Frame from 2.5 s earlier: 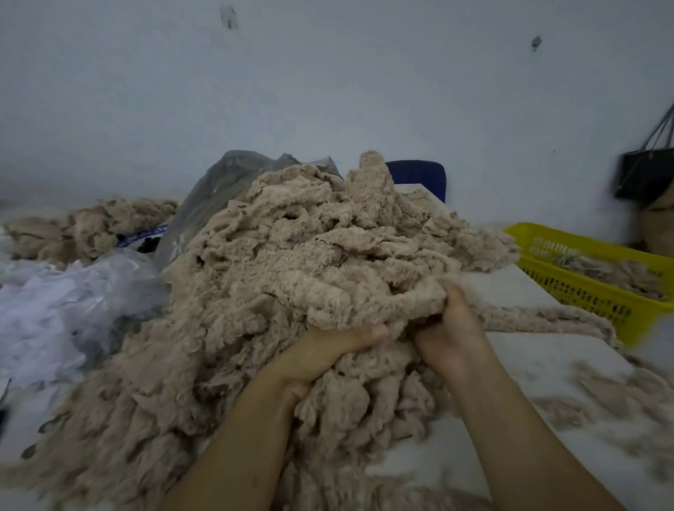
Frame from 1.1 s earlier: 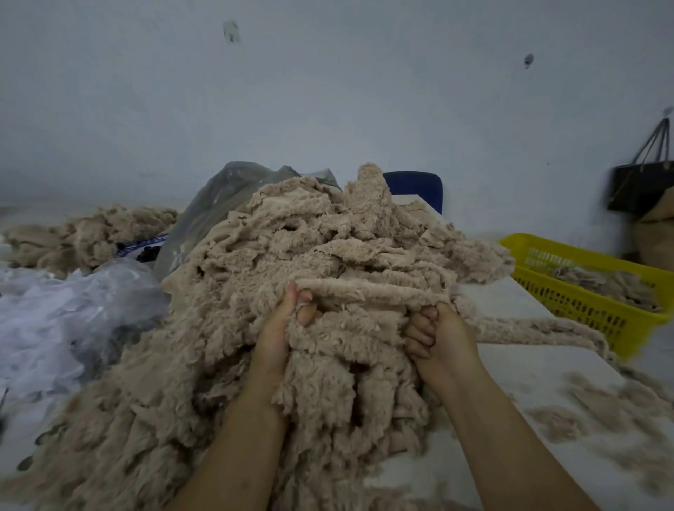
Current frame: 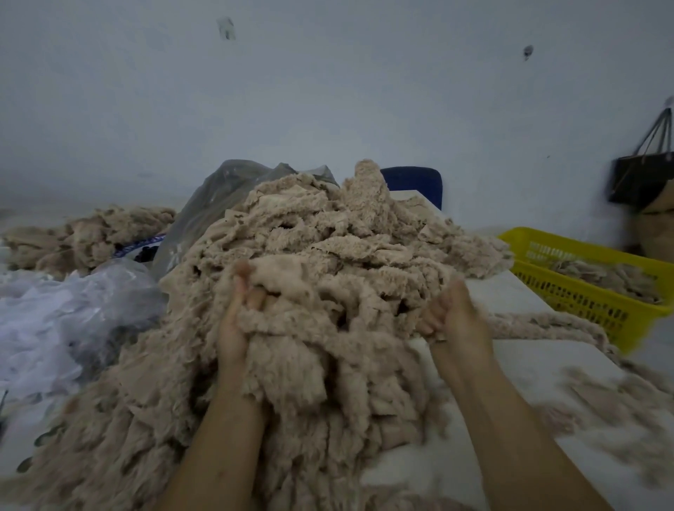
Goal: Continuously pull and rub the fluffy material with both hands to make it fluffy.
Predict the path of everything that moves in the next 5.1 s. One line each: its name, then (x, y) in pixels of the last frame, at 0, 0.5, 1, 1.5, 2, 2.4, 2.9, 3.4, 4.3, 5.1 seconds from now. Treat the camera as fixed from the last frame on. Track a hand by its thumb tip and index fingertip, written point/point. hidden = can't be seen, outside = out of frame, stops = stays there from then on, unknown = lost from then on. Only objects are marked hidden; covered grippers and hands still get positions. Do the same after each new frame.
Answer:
bunch of beige fluffy fabric: (321, 337) (308, 340) (336, 343) (358, 332) (360, 333) (346, 346) (337, 349) (350, 348) (348, 327) (323, 332)
left hand: (243, 274)/(259, 283) (230, 272)/(247, 276) (253, 268)/(270, 276) (384, 334)/(381, 309) (328, 286)/(329, 315) (307, 292)/(321, 322) (297, 279)/(343, 288) (324, 274)/(363, 301) (312, 275)/(333, 311) (320, 273)/(331, 278)
right hand: (457, 271)/(443, 303) (368, 320)/(361, 322) (414, 262)/(382, 285) (401, 270)/(372, 304) (427, 261)/(403, 274) (405, 273)/(390, 276) (374, 282)/(360, 277) (398, 269)/(376, 283) (402, 275)/(388, 271) (342, 302)/(334, 324)

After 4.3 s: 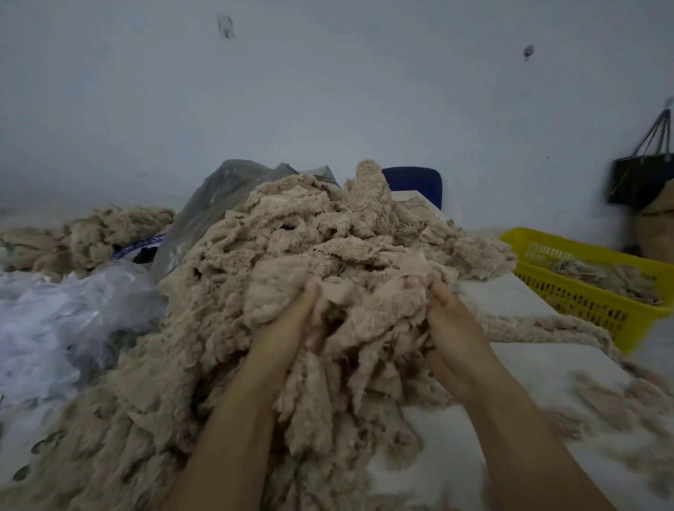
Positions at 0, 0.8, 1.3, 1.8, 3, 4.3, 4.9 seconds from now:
bunch of beige fluffy fabric: (353, 332) (327, 337) (338, 337) (344, 331) (389, 349) (341, 311) (319, 327)
left hand: (317, 279)/(337, 315) (324, 277)/(334, 281) (337, 337)/(331, 308) (301, 303)/(287, 294) (398, 360)/(395, 339) (253, 275)/(257, 249) (301, 263)/(298, 267)
right hand: (407, 278)/(393, 274) (347, 307)/(339, 329) (380, 289)/(353, 302) (411, 301)/(421, 297) (439, 305)/(429, 305) (443, 288)/(443, 285) (409, 278)/(413, 269)

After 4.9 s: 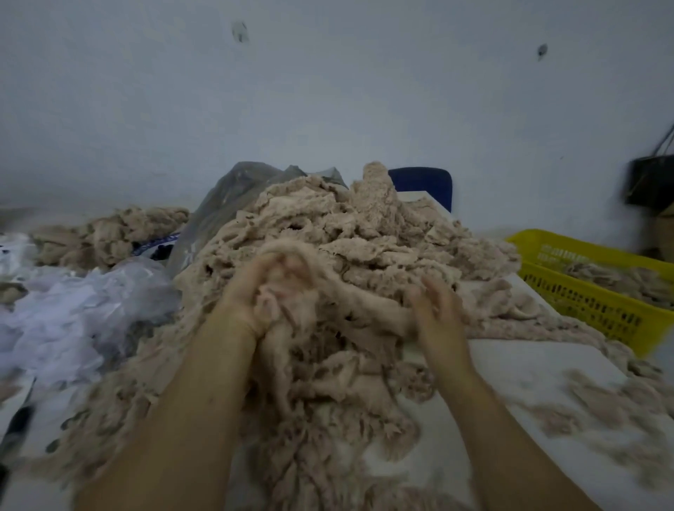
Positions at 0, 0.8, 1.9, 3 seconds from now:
bunch of beige fluffy fabric: (321, 321) (345, 317) (364, 278) (372, 314)
left hand: (305, 261)/(302, 265) (348, 272)/(341, 288) (364, 235)/(384, 238) (382, 341)/(377, 327)
right hand: (408, 277)/(412, 268) (396, 283)/(404, 309) (341, 320)/(333, 307) (445, 277)/(428, 273)

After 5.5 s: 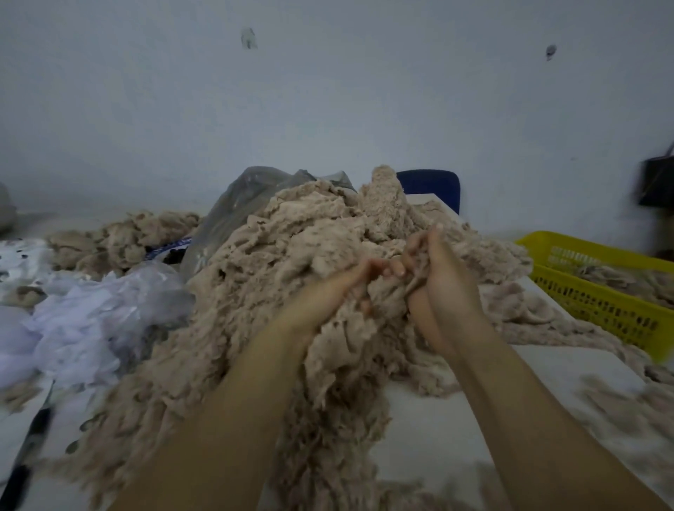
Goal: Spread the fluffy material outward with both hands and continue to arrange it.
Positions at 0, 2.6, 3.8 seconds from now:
bunch of beige fluffy fabric: (363, 311) (349, 290) (399, 317)
left hand: (373, 257)/(395, 275) (389, 235)/(387, 254) (381, 346)/(381, 321)
right hand: (435, 221)/(402, 250) (390, 312)/(393, 270) (369, 340)/(372, 373)

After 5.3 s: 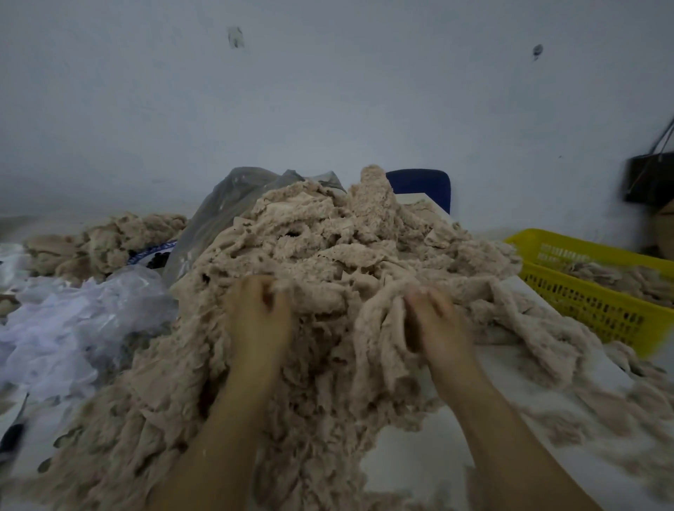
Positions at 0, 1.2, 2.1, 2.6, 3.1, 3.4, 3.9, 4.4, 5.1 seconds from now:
bunch of beige fluffy fabric: (353, 327) (326, 335) (340, 326) (322, 321) (335, 322) (308, 338) (286, 342) (325, 354) (308, 333)
left hand: (279, 281)/(282, 287) (309, 301)/(320, 298) (356, 323)/(360, 317) (291, 284)/(322, 295) (278, 300)/(313, 309) (304, 290)/(316, 296) (252, 282)/(256, 291) (269, 284)/(283, 295) (283, 278)/(310, 280)
right hand: (405, 285)/(394, 301) (371, 321)/(356, 323) (340, 278)/(340, 281) (327, 313)/(337, 317) (373, 180)/(362, 203) (275, 365)/(295, 366) (275, 375)/(280, 313) (398, 286)/(401, 302) (371, 263)/(387, 295)

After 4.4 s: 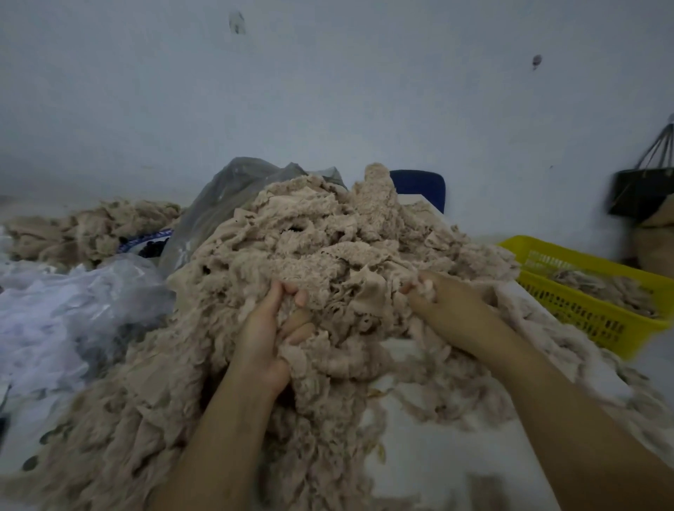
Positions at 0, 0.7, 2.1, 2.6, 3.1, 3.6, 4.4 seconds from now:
bunch of beige fluffy fabric: (332, 353) (318, 331) (316, 322) (316, 336) (316, 335) (319, 338) (311, 314)
left hand: (276, 279)/(292, 291) (294, 274)/(321, 277) (342, 290)/(361, 302) (289, 287)/(296, 308) (287, 284)/(306, 298) (233, 297)/(238, 308) (290, 268)/(300, 256)
right hand: (407, 287)/(410, 303) (385, 262)/(398, 296) (319, 328)/(319, 315) (349, 330)/(356, 332) (347, 342)/(353, 355) (446, 323)/(438, 320) (403, 313)/(415, 320)

